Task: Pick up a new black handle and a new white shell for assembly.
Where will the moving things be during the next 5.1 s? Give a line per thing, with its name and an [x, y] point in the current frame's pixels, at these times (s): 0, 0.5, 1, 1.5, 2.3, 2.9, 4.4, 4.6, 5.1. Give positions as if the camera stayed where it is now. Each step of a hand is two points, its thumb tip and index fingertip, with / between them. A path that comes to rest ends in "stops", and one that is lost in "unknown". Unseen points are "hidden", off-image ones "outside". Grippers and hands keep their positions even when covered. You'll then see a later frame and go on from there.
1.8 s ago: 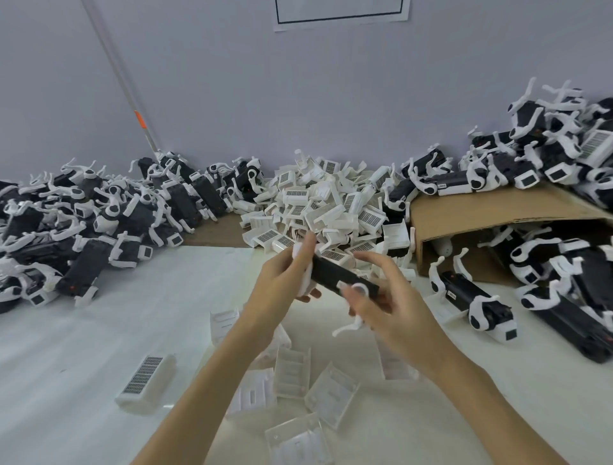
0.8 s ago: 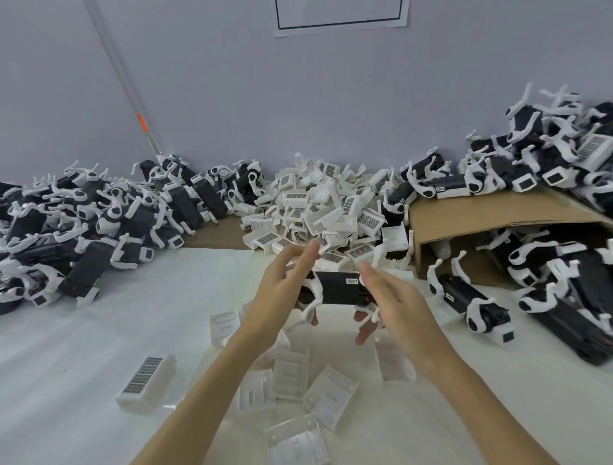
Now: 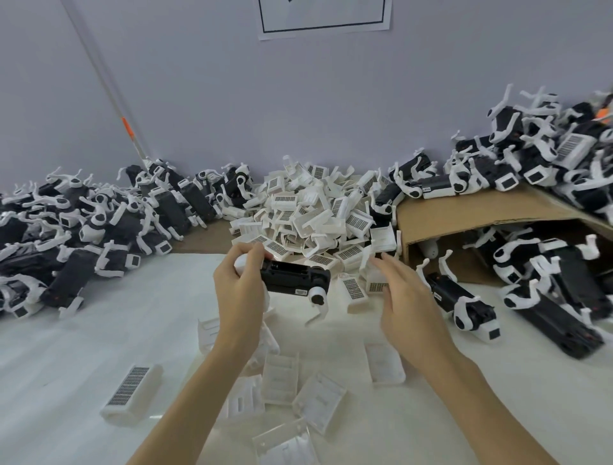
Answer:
black handle with white legs: [289, 278] [321, 304] [332, 314] [322, 304] [321, 293] [320, 288] [326, 283] [336, 285] [337, 293]
white shell with barcode: [376, 282] [369, 295] [346, 283] [330, 285] [326, 287] [326, 280] [335, 276] [342, 276] [342, 281]
left hand: [260, 249]/[267, 265] [307, 266]/[310, 281] [329, 272]/[336, 262] [312, 257]/[319, 266] [311, 253]/[319, 246] [325, 287]/[321, 271] [327, 273]/[309, 247] [348, 289]/[332, 253] [328, 265]/[341, 264]
right hand: [387, 297]/[372, 262] [370, 281]/[366, 266] [356, 269]/[351, 264] [332, 289]/[332, 276] [316, 309]/[325, 276] [337, 286]/[325, 268] [319, 307]/[322, 269] [339, 303]/[339, 256] [338, 305]/[325, 270]

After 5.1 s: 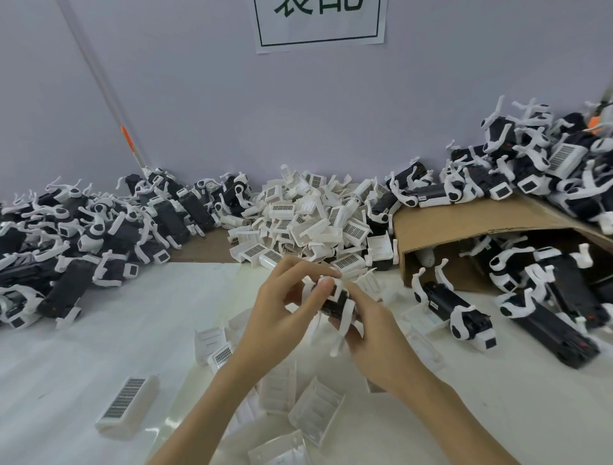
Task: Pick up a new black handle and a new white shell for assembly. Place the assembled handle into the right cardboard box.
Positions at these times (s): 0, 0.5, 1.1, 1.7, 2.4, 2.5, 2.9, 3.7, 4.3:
black handle with white legs: [333, 303] [312, 281] [292, 300] outside hidden hidden hidden hidden hidden
white shell with barcode: [337, 291] [319, 275] [286, 296] outside hidden hidden hidden hidden hidden
black handle with white legs: hidden hidden hidden hidden [171, 209] [171, 209] [180, 212] [262, 263] [314, 296]
left hand: [324, 275]/[337, 274] [306, 264]/[301, 257] [214, 247]/[277, 257] [240, 244]/[278, 272] [200, 231]/[195, 211] [193, 227]/[190, 204] [182, 214]/[183, 211] [264, 246]/[270, 238] [282, 259]/[283, 254]
right hand: [335, 315]/[321, 280] [324, 304]/[329, 270] [293, 337]/[313, 290] [427, 164]/[394, 182] [357, 268]/[340, 272] [359, 267]/[342, 269] [356, 269]/[341, 271] [355, 267]/[341, 267] [335, 293]/[339, 271]

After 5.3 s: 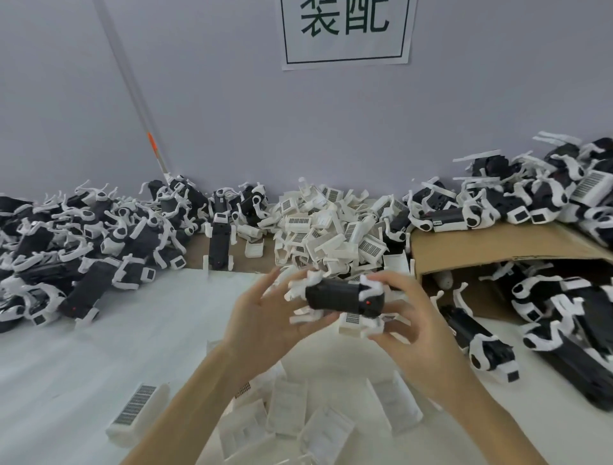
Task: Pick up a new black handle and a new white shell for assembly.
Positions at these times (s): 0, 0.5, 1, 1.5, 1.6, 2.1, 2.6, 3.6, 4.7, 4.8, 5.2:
black handle with white legs: [340, 297] [336, 308] [302, 340] [349, 311] [350, 322] [347, 326] [317, 332] [284, 340] [313, 299] [308, 297] [296, 303]
white shell with barcode: [351, 323] [351, 323] [351, 323] [351, 323] [351, 323] [351, 323] [351, 323] [351, 323] [351, 323] [351, 323] [364, 336]
left hand: [297, 270]/[320, 276] [324, 295]/[319, 281] [246, 263]/[291, 302] [352, 319]/[331, 271] [366, 337]/[345, 286] [330, 293]/[343, 292] [278, 272]/[309, 301] [242, 270]/[268, 304] [300, 275]/[312, 292] [295, 275]/[304, 283] [286, 289]/[291, 295]
right hand: [365, 332]/[370, 276] [363, 321]/[356, 291] [309, 389]/[319, 314] [350, 340]/[352, 290] [341, 348]/[337, 302] [348, 343]/[343, 296] [321, 372]/[348, 289] [299, 375]/[305, 313] [381, 301]/[361, 298] [362, 320]/[347, 308] [341, 337]/[347, 331]

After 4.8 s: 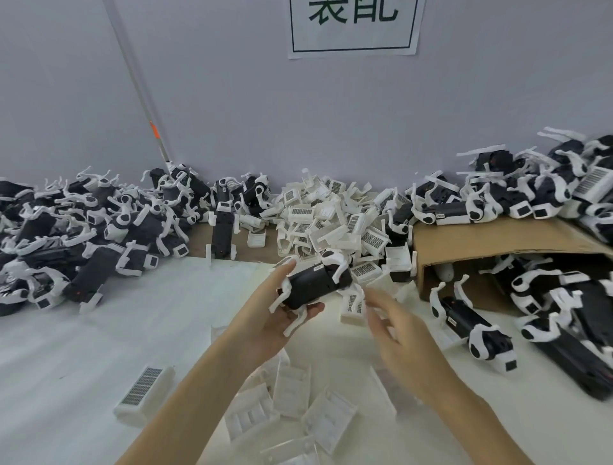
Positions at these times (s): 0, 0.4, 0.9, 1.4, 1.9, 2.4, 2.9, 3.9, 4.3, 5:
black handle with white legs: [314, 284] [304, 289] [317, 309] [327, 315] [342, 319] [355, 313] [362, 305] [350, 306] [349, 308] [349, 315]
white shell with barcode: [353, 307] [365, 325] [367, 299] [363, 295] [348, 306] [359, 300] [365, 295] [353, 314] [351, 317] [354, 321]
left hand: [299, 263]/[308, 271] [291, 278]/[295, 284] [304, 287]/[297, 284] [327, 280]/[311, 283] [326, 283]/[327, 286] [365, 308]/[355, 274] [357, 307]/[356, 276] [347, 304]/[344, 275] [347, 302]/[346, 281] [350, 309]/[346, 285]
right hand: [365, 308]/[350, 297] [343, 325]/[349, 320] [367, 300]/[366, 280] [352, 314]/[359, 281] [349, 310]/[344, 278] [348, 327]/[359, 284] [358, 316]/[372, 289] [355, 317]/[359, 296] [354, 316]/[356, 303] [341, 336]/[348, 316]

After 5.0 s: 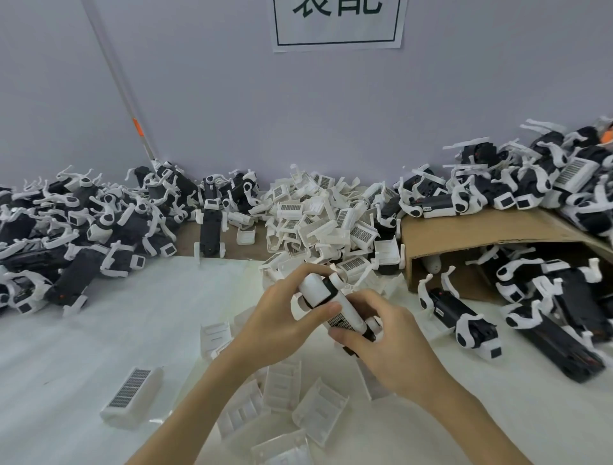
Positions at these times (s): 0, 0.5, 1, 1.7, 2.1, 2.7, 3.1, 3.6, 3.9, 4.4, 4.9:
black handle with white legs: [337, 309] [329, 302] [327, 299] [334, 321] [323, 325] [319, 330] [314, 331] [294, 307] [308, 316] [332, 320] [328, 323]
white shell with barcode: [342, 314] [335, 300] [333, 294] [342, 321] [327, 313] [326, 315] [334, 322] hidden hidden hidden [420, 315]
white shell with barcode: hidden hidden hidden [370, 287] [370, 287] [370, 287] [370, 287] [370, 287] [374, 297] [372, 302] [333, 309]
left hand: [338, 303]/[334, 279] [319, 275]/[322, 272] [316, 282]/[313, 263] [340, 295]/[339, 284] [335, 298]/[324, 299] [330, 294]/[318, 303] [325, 289]/[313, 299] [283, 264]/[282, 274] [299, 270]/[297, 282] [311, 269]/[322, 286] [305, 268]/[313, 289]
right hand: [330, 330]/[337, 310] [335, 318]/[336, 299] [330, 322]/[346, 288] [317, 338]/[330, 309] [315, 345]/[320, 327] [318, 345]/[319, 332] [319, 340]/[317, 313] [380, 308]/[352, 268] [379, 296]/[376, 284] [362, 288]/[357, 290] [335, 310]/[337, 300]

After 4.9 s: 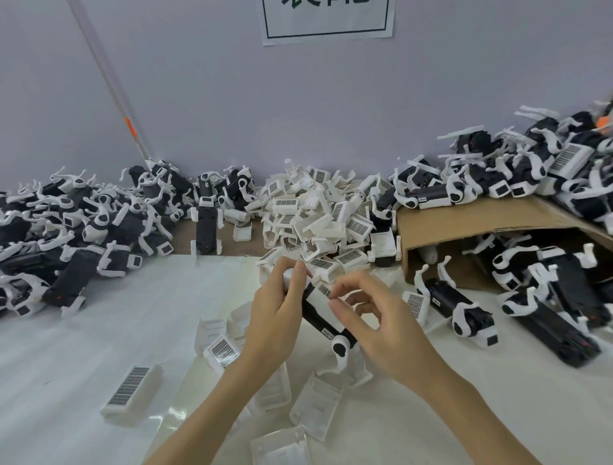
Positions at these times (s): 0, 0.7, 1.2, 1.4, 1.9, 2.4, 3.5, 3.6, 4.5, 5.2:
black handle with white legs: [324, 315] [327, 313] [330, 309] [341, 310] [340, 297] [339, 296] [338, 295] [335, 297] [333, 292] [330, 295]
white shell with barcode: [325, 301] [351, 277] [336, 299] [347, 302] [345, 287] [350, 289] [345, 302] [344, 304] [340, 286] [339, 282]
left hand: [300, 262]/[309, 283] [302, 262]/[311, 282] [316, 268]/[324, 266] [342, 318]/[350, 280] [339, 300]/[338, 276] [344, 303]/[347, 283] [335, 289]/[328, 267] [334, 290]/[325, 267] [319, 268]/[322, 269] [311, 261]/[319, 259]
right hand: [330, 303]/[332, 292] [336, 291]/[345, 268] [325, 323]/[332, 271] [335, 321]/[347, 287] [334, 310]/[351, 282] [356, 288]/[335, 286] [336, 304]/[341, 293] [338, 303]/[340, 296] [336, 311]/[330, 276] [334, 305]/[329, 284]

